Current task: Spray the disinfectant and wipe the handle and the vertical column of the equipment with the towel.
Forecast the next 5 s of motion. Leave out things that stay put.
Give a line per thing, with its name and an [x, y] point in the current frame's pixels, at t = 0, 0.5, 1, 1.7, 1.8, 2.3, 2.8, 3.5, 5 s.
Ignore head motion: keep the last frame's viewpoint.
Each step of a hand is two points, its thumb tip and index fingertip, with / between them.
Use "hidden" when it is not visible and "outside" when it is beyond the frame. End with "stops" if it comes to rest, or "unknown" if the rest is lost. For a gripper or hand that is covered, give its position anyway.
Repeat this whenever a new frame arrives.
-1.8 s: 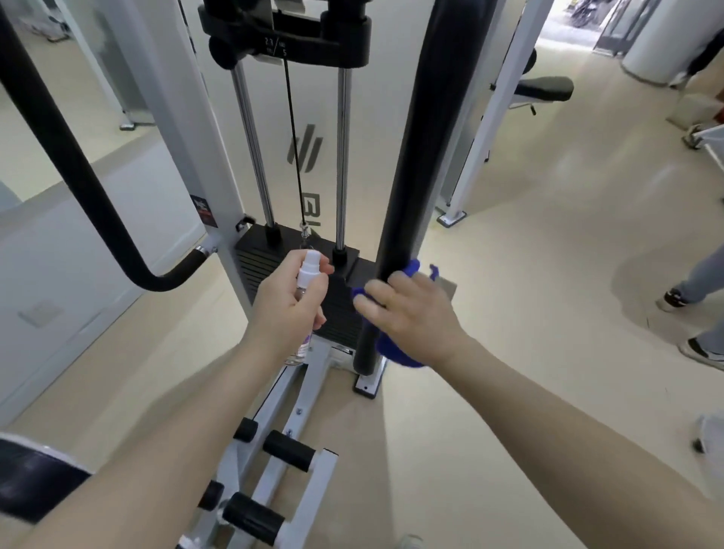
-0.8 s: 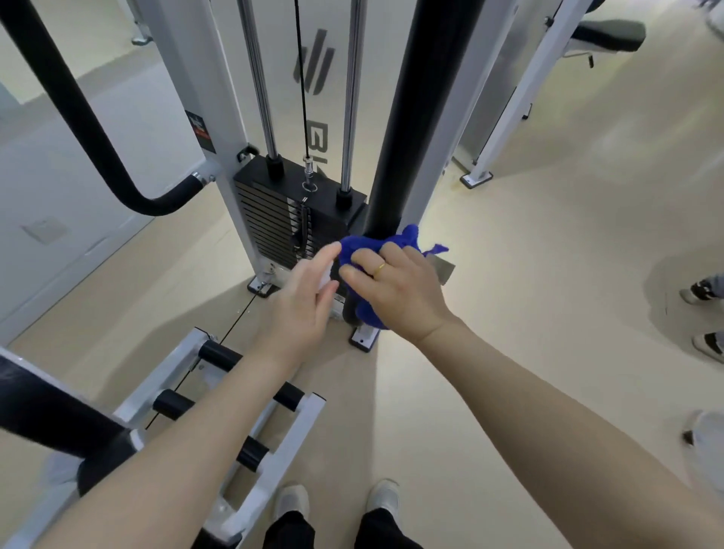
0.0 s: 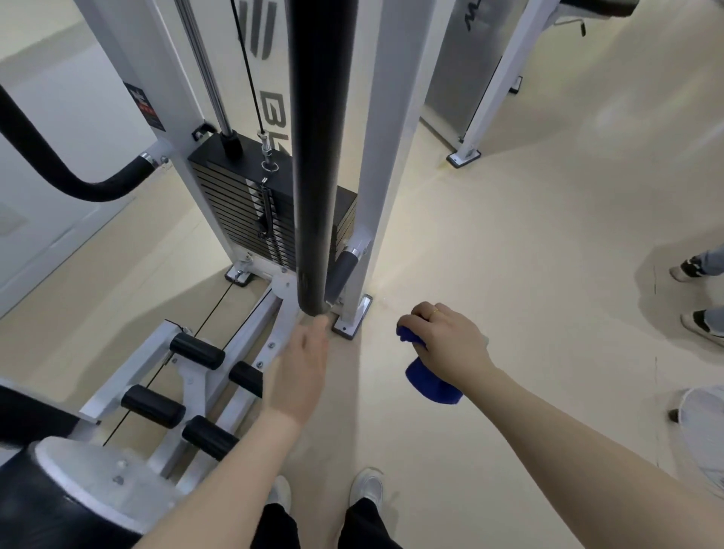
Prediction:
small clear spray bottle: [319, 268] [342, 269] [355, 290] [294, 316] [292, 312] [290, 320] [286, 324] [277, 314] [246, 304]
blue towel: [430, 369] [438, 359] [384, 292] [345, 288] [332, 285] [338, 292] [340, 301] [336, 321] [335, 284]
left hand: [328, 354]/[321, 321] [356, 290]/[341, 253] [360, 298]/[348, 276] [320, 297]/[300, 280] [321, 296]/[302, 275] [307, 294]/[304, 281] [302, 292]/[308, 284] [303, 297]/[305, 286] [253, 306]/[251, 308]
right hand: [423, 327]/[409, 338] [431, 332]/[421, 326] [382, 263]/[380, 256] [326, 294]/[313, 288] [338, 288]/[319, 278] [341, 277]/[326, 269] [338, 273]/[333, 273] [323, 289]/[318, 289] [307, 312]/[296, 308]

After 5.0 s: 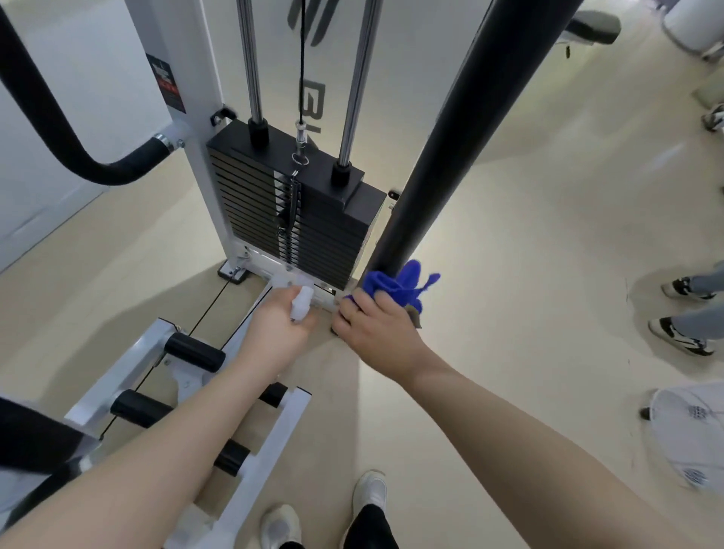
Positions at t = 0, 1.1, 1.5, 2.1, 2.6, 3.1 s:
small clear spray bottle: [300, 308] [271, 334] [318, 319] [320, 318] [312, 323] [304, 332]
blue towel: [394, 290] [376, 363] [384, 312] [381, 323] [352, 346] [363, 303]
left hand: [307, 311]/[304, 313] [272, 338]/[273, 337] [351, 302]/[344, 287] [351, 305]/[342, 286] [340, 301]/[333, 284] [334, 313]/[340, 299]
right hand: [362, 319]/[351, 314] [339, 349]/[336, 343] [385, 278]/[385, 274] [374, 289]/[365, 286] [376, 316]/[366, 318] [361, 304]/[381, 286]

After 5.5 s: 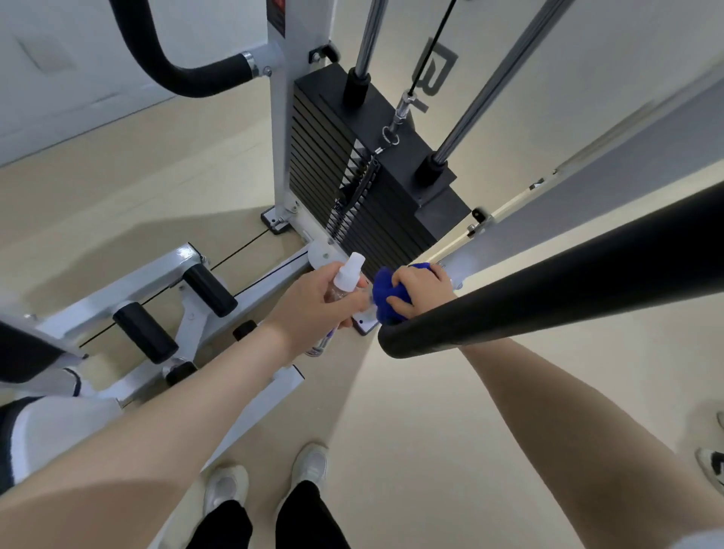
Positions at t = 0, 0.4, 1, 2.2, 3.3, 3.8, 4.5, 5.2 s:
small clear spray bottle: [336, 299] [359, 316] [378, 337] [374, 329] outside hidden hidden hidden
blue towel: [394, 292] [399, 286] [409, 275] [413, 387] [213, 29] outside hidden hidden
left hand: [367, 291]/[365, 287] [387, 308]/[390, 304] [417, 331]/[426, 326] [402, 307]/[400, 255] outside unknown

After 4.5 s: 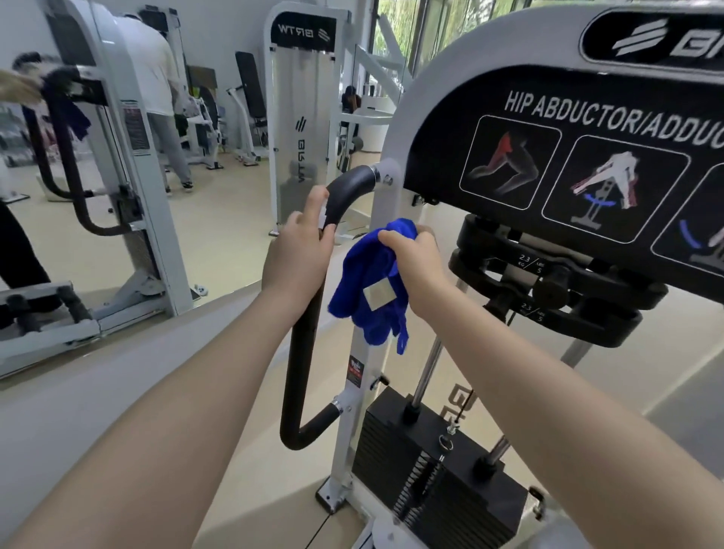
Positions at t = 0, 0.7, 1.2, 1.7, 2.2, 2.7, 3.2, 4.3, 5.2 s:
small clear spray bottle: [321, 223] [295, 286] [291, 276] [292, 274] [290, 273] [293, 278] [294, 278] [285, 321] [289, 379]
blue towel: [373, 285] [351, 273] [351, 241] [366, 225] [372, 223] [356, 238] [345, 240] [348, 251] [368, 448]
left hand: [330, 221]/[323, 187] [312, 278]/[298, 253] [316, 265]/[303, 256] [317, 268]/[303, 256] [312, 267]/[298, 251] [315, 271]/[302, 257] [316, 270]/[304, 259] [304, 314]/[291, 289] [291, 385]/[289, 362]
right hand: [380, 233]/[400, 236] [345, 257]/[354, 218] [344, 220]/[327, 189] [372, 177]/[352, 153] [373, 173]/[357, 147] [362, 188]/[348, 160] [342, 228]/[322, 206] [347, 221]/[327, 191] [356, 410]/[344, 384]

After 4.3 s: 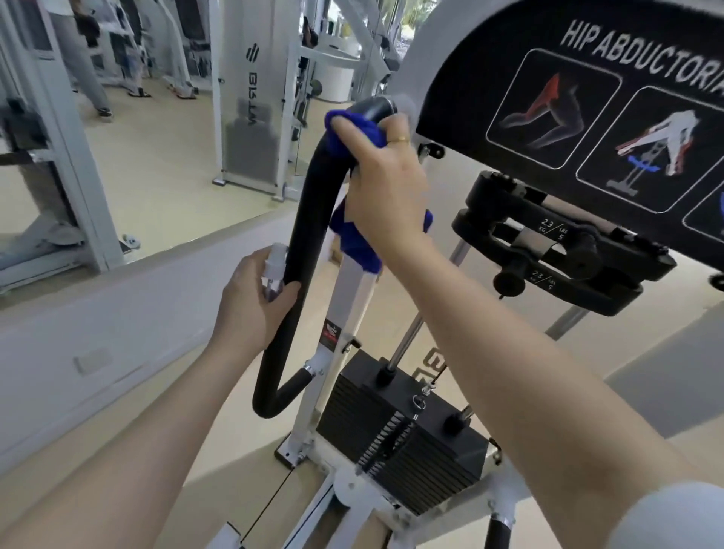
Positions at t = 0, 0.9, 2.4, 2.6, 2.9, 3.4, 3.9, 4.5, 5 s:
small clear spray bottle: [273, 285] [269, 350] [252, 442] [248, 422] [252, 418] [246, 417] [223, 450] [189, 465] [199, 436]
blue towel: [360, 204] [358, 420] [298, 416] [298, 405] [315, 373] [280, 434] [265, 446] [288, 398] [302, 370]
left hand: [296, 277]/[278, 248] [273, 358]/[269, 331] [261, 435]/[256, 432] [267, 415]/[254, 398] [273, 407]/[264, 392] [266, 407]/[257, 392] [236, 427]/[232, 410] [205, 447]/[201, 439] [214, 421]/[213, 414]
right hand: [362, 166]/[339, 124] [345, 381]/[330, 354] [298, 399]/[286, 374] [288, 405]/[275, 382] [322, 375]/[308, 355] [281, 408]/[271, 391] [268, 416]/[265, 400] [263, 438]/[261, 436] [267, 403]/[264, 400]

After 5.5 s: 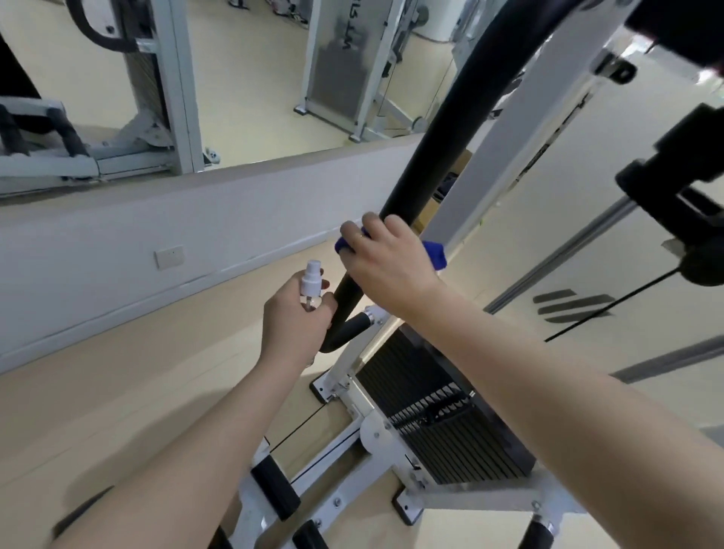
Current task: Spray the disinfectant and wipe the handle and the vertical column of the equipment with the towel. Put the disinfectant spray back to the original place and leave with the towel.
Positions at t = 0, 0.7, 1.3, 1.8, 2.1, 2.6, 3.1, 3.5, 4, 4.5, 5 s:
small clear spray bottle: [310, 302] [352, 253] [391, 204] [390, 195] [402, 206] [389, 218] [479, 345] [486, 502] outside outside outside
blue towel: [413, 254] [489, 123] [453, 164] [529, 108] [526, 104] [501, 142] [523, 425] outside outside outside outside
left hand: [329, 292]/[330, 277] [378, 242]/[373, 219] [419, 188]/[422, 180] [413, 177]/[425, 145] [425, 199]/[426, 138] [418, 215]/[415, 155] [528, 347]/[524, 310] [522, 502]/[530, 506] outside outside outside
right hand: [374, 265]/[369, 266] [469, 112]/[439, 117] [464, 123]/[437, 123] [540, 43]/[518, 3] [582, 23]/outside [573, 86]/[582, 47] [543, 326]/[531, 338] [534, 515]/[537, 501] outside outside outside

